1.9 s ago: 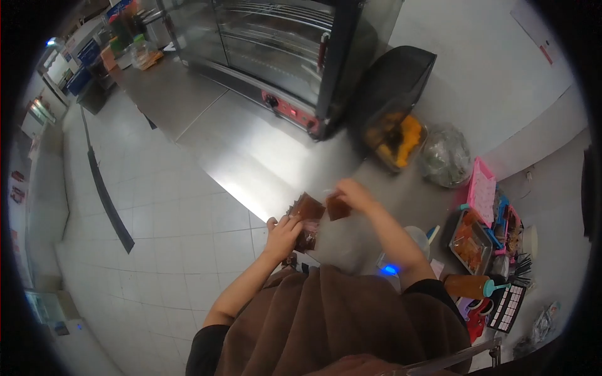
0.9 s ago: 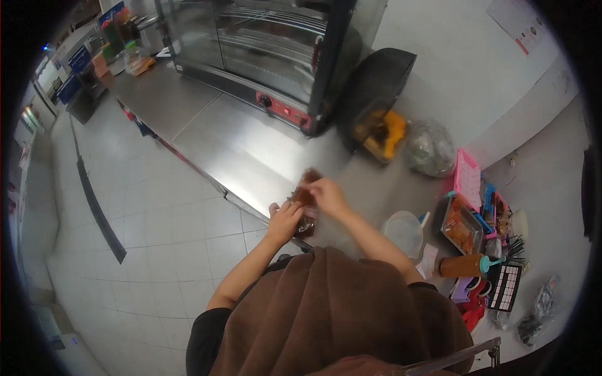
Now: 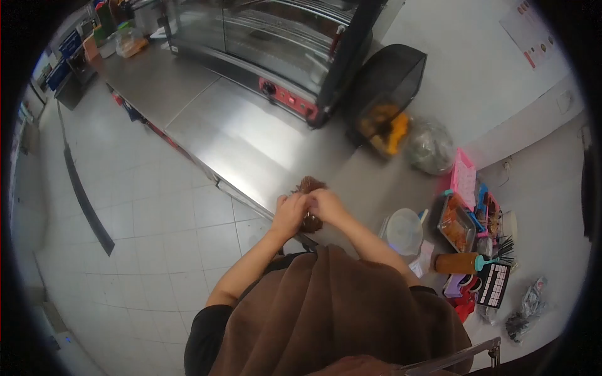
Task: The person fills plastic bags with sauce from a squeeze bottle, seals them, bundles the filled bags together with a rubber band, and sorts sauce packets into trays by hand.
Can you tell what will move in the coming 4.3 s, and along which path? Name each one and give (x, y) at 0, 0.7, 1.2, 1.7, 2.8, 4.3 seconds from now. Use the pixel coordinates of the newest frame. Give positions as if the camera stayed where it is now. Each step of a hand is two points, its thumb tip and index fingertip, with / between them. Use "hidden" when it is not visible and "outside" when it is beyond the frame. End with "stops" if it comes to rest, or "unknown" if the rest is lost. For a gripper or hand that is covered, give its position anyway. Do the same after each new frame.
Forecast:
bundle of brown sauce packets: (309, 204) (305, 201) (338, 212) (459, 241) (513, 221) (479, 200)
left hand: (307, 208)/(308, 201) (295, 213)/(279, 205) (309, 199)/(332, 203) (448, 210)/(457, 222) (513, 199)/(504, 201) (478, 244)/(473, 237)
right hand: (310, 208)/(312, 201) (314, 205)/(316, 199) (346, 213)/(347, 207) (470, 244)/(471, 234) (517, 217)/(516, 212) (482, 198)/(484, 191)

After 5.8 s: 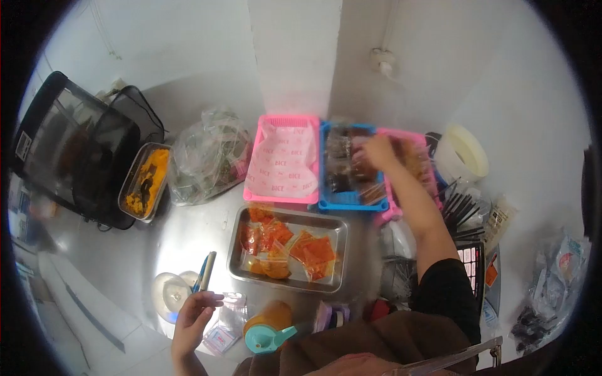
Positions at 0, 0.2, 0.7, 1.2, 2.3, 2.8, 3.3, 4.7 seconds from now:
left hand: (213, 311)/(212, 295) (212, 310)/(212, 296) (215, 312)/(215, 297) (215, 312)/(214, 299) (213, 314)/(212, 300) (214, 310)/(214, 296) (360, 210)/(361, 185) (365, 190)/(364, 187)
right hand: (364, 152)/(363, 150) (373, 151)/(373, 143) (363, 183)/(357, 177) (380, 194)/(377, 189) (377, 188)/(372, 179) (371, 190)/(375, 185) (375, 203)/(377, 195) (371, 169)/(371, 165)

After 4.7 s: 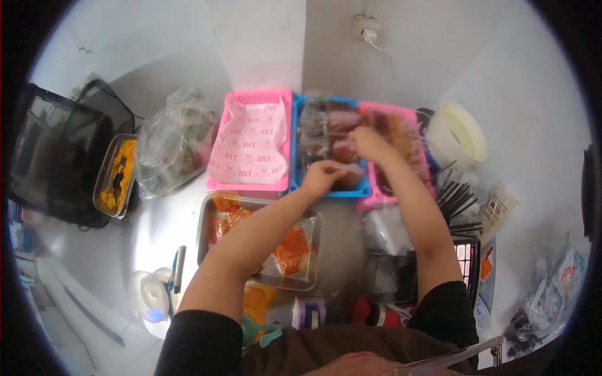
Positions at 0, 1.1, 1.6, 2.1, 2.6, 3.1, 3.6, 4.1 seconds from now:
left hand: (344, 174)/(343, 169) (340, 180)/(337, 176) (340, 181)/(339, 176) (343, 180)/(343, 174) (341, 173)/(342, 168) (344, 175)/(326, 164) (333, 188)/(324, 162) (140, 310)/(138, 309)
right hand: (351, 149)/(352, 144) (347, 124)/(348, 119) (316, 115)/(329, 117) (347, 142)/(352, 128) (355, 148)/(348, 143) (351, 183)/(356, 170) (347, 152)/(345, 144) (314, 156)/(316, 153)

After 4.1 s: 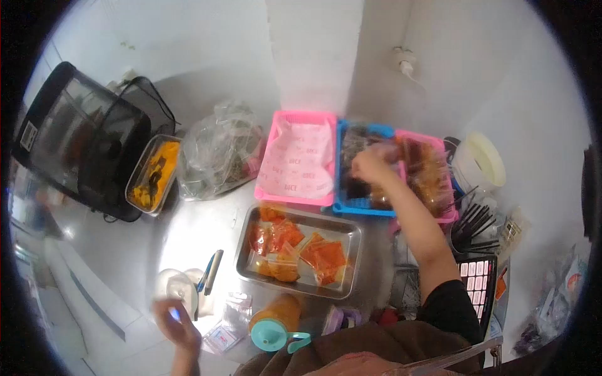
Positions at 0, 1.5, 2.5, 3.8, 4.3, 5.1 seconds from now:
left hand: (178, 305)/(176, 304) (238, 346)/(226, 341) stops
right hand: (355, 177)/(356, 174) (357, 174)/(359, 168) (353, 199)/(352, 189) (351, 156)/(350, 153) (354, 153)/(354, 152) (360, 198)/(353, 193)

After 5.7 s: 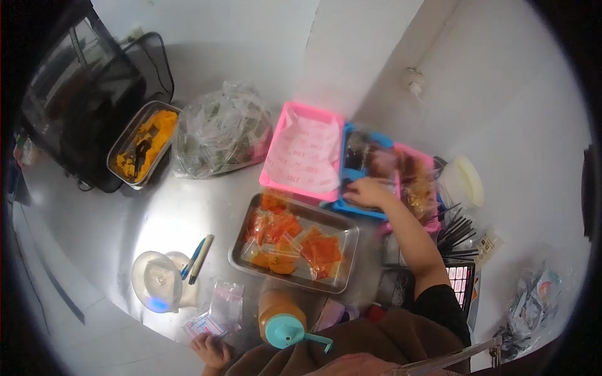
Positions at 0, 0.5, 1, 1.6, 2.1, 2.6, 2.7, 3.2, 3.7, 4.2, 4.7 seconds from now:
right hand: (346, 195)/(351, 192) (353, 160)/(361, 141) (358, 186)/(357, 183) (351, 147)/(350, 145) (367, 135)/(362, 123) (357, 142)/(357, 139) (358, 136)/(357, 132) (353, 153)/(353, 148) (358, 135)/(358, 133) (360, 131)/(361, 122) (361, 204)/(354, 183)

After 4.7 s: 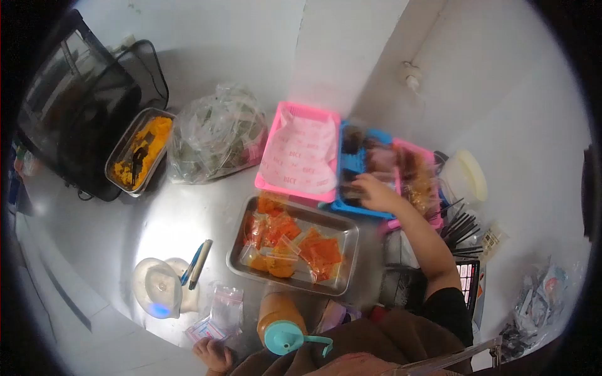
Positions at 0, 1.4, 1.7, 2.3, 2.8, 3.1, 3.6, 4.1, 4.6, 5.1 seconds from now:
stack of dark sauce packets: (353, 192) (353, 179) stops
sauce squeeze bottle with teal cap: (281, 322) (281, 322) (281, 322) (176, 260) (168, 205) stops
steel tray of orange sauce packets: (293, 244) (293, 244) (293, 244) (293, 244) (297, 248) (282, 259) (250, 296) stops
yellow-orange sauce packets: (273, 264) (273, 264) (273, 264) (273, 264) (273, 264) (273, 264) (236, 306) (228, 307) (230, 313) (230, 313)
orange sauce packet: (271, 203) (271, 203) (271, 203) (271, 203) (271, 203) (271, 203) (271, 203) (271, 203) (271, 203) (234, 241)
left hand: (227, 348)/(214, 342) (226, 347)/(214, 339) (231, 350)/(221, 336) (180, 295)/(159, 247) (171, 221)/(145, 187) (181, 276)/(155, 245) (206, 303)/(204, 293) (204, 320)/(205, 316) (196, 289)/(195, 282) (215, 248)/(214, 241)
right hand: (360, 203)/(352, 182) (344, 267)/(341, 230) (309, 374)/(332, 318) (289, 331)/(304, 314) (274, 289)/(278, 282) (259, 299)/(261, 293) (244, 319)/(254, 313) (233, 315)/(240, 313) (234, 294)/(242, 289) (230, 277)/(228, 272)

